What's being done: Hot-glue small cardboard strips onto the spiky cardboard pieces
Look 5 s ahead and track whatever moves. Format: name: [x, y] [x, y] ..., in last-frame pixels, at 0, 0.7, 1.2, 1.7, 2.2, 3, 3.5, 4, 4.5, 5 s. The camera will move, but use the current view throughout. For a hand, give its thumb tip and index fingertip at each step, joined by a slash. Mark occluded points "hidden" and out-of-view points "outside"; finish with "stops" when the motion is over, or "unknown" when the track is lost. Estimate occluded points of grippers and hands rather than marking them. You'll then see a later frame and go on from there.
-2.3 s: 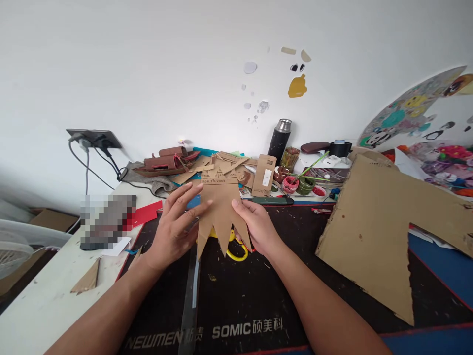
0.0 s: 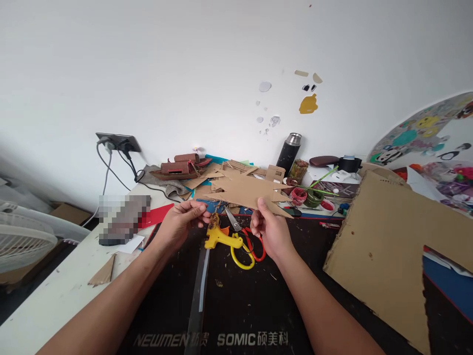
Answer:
spiky cardboard piece: [248, 191] [241, 195] [238, 200] [239, 200] [239, 201] [243, 197] [245, 195] [243, 196] [244, 197] [237, 201]
left hand: [209, 207]/[206, 209] [199, 197]/[204, 205] [202, 200]/[198, 219] [205, 204]/[197, 220] [204, 204]/[195, 219] [189, 194]/[193, 203] [196, 195]/[199, 205] [200, 202]/[197, 219] [195, 204]/[201, 194] [202, 207]/[205, 199]
right hand: [257, 197]/[259, 219] [255, 198]/[261, 215] [249, 202]/[256, 219] [248, 202]/[256, 222] [248, 203]/[256, 222] [253, 198]/[261, 215] [258, 197]/[258, 208] [257, 198]/[257, 209] [257, 199]/[257, 209] [251, 202]/[254, 213]

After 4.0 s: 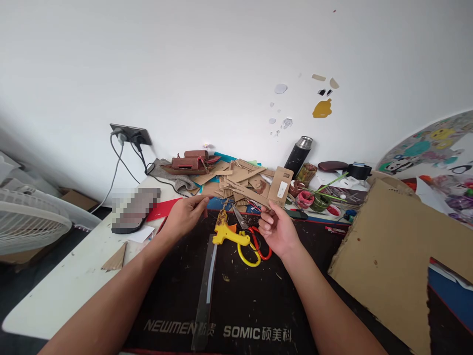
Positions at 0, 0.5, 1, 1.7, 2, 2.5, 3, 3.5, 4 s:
spiky cardboard piece: [253, 195] [253, 196] [247, 200] stops
left hand: [211, 198]/[206, 215] [205, 200]/[210, 191] [213, 203]/[216, 196] [211, 202]/[214, 207] [212, 203]/[215, 205] [211, 204]/[215, 206] [204, 197]/[204, 199] [203, 193]/[197, 205] [209, 203]/[208, 208]
right hand: [266, 198]/[266, 209] [266, 199]/[265, 209] [261, 201]/[262, 213] stops

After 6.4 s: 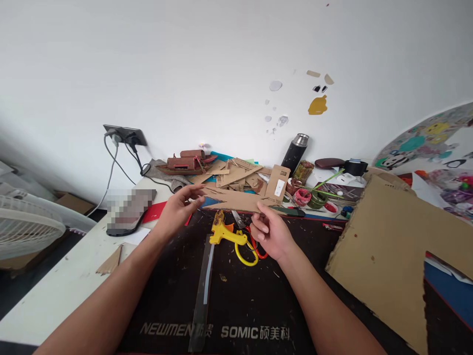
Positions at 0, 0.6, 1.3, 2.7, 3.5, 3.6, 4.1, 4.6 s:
spiky cardboard piece: [241, 201] [202, 186] [201, 193] [210, 191] [208, 190] [209, 191] [207, 190] [201, 186]
left hand: [208, 197]/[204, 190] [192, 190]/[192, 187] [199, 201]/[208, 197] [208, 212]/[222, 207] [207, 208]/[220, 205] [208, 208]/[221, 205] [206, 206]/[219, 203] [194, 199]/[207, 192]
right hand: [256, 201]/[257, 220] [258, 200]/[255, 217] [252, 203]/[250, 218] [251, 204]/[248, 218] [246, 206]/[246, 218] [244, 208]/[246, 219] [245, 206]/[244, 218] [243, 211]/[243, 221]

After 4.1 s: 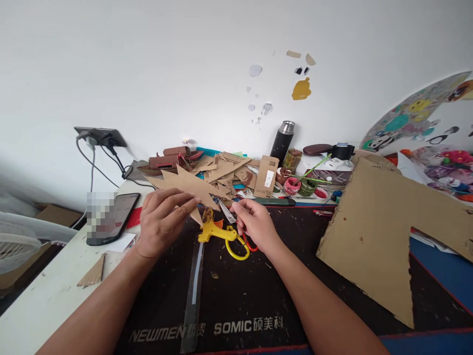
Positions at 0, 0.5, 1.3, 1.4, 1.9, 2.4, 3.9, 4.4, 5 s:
spiky cardboard piece: [188, 187] [182, 184] [174, 186] [172, 186] [150, 188] [190, 209] [179, 190] [177, 187] [175, 186]
yellow hot glue gun: [211, 229] [211, 229] [210, 228] [210, 227] [238, 198] [243, 195] [241, 201] [240, 203] [245, 201]
left hand: [190, 205]/[202, 200] [176, 198]/[188, 190] [171, 192]/[173, 185] [169, 192]/[171, 184] [122, 179]/[120, 185] [185, 192]/[183, 186] [169, 195]/[182, 187] [168, 193]/[180, 186] [163, 194]/[178, 185]
right hand: [230, 201]/[232, 213] [229, 206]/[231, 216] [216, 236]/[214, 224] [217, 235]/[213, 224] [235, 199]/[233, 204] [243, 193]/[242, 209] [231, 205]/[230, 225] [229, 208]/[227, 226] [233, 204]/[234, 224]

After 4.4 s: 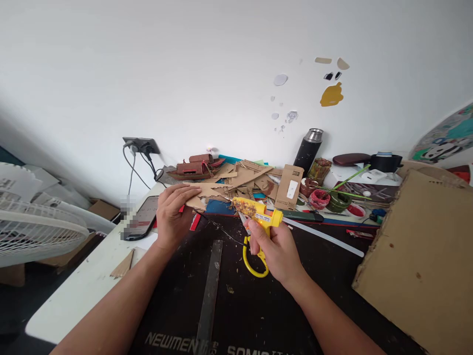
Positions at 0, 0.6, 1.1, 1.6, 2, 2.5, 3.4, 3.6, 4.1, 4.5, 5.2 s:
right hand: [249, 218]/[246, 238] [253, 214]/[253, 235] [250, 218]/[247, 236] [249, 218]/[252, 242] [249, 218]/[254, 246] [249, 217]/[258, 251] stops

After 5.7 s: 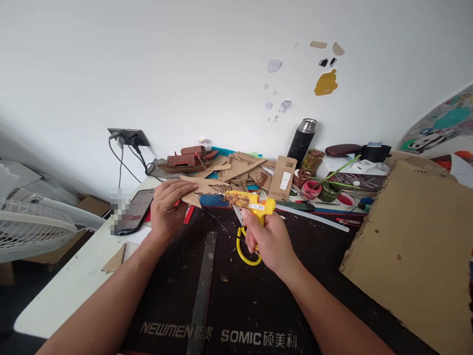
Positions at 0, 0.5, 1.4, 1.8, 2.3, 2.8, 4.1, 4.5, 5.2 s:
spiky cardboard piece: [195, 187] [196, 187] [195, 187] [196, 188] [196, 188] [197, 189] [192, 186] [184, 184] [188, 187]
yellow hot glue gun: [253, 204] [253, 205] [254, 204] [254, 205] [254, 205] [254, 205] [254, 205] [232, 220] [222, 228]
left hand: [188, 192]/[199, 187] [188, 193]/[199, 187] [187, 193]/[199, 188] [185, 194]/[199, 188] [187, 193]/[199, 188] [190, 194]/[201, 189] [185, 192]/[196, 186] [178, 190]/[190, 182] [186, 192]/[198, 186]
right hand: [242, 208]/[251, 243] [240, 207]/[252, 245] [242, 207]/[251, 242] [241, 207]/[252, 245] [242, 207]/[252, 243] [242, 206]/[252, 241] [242, 208]/[246, 233] [231, 226]/[235, 227] [228, 231]/[230, 228]

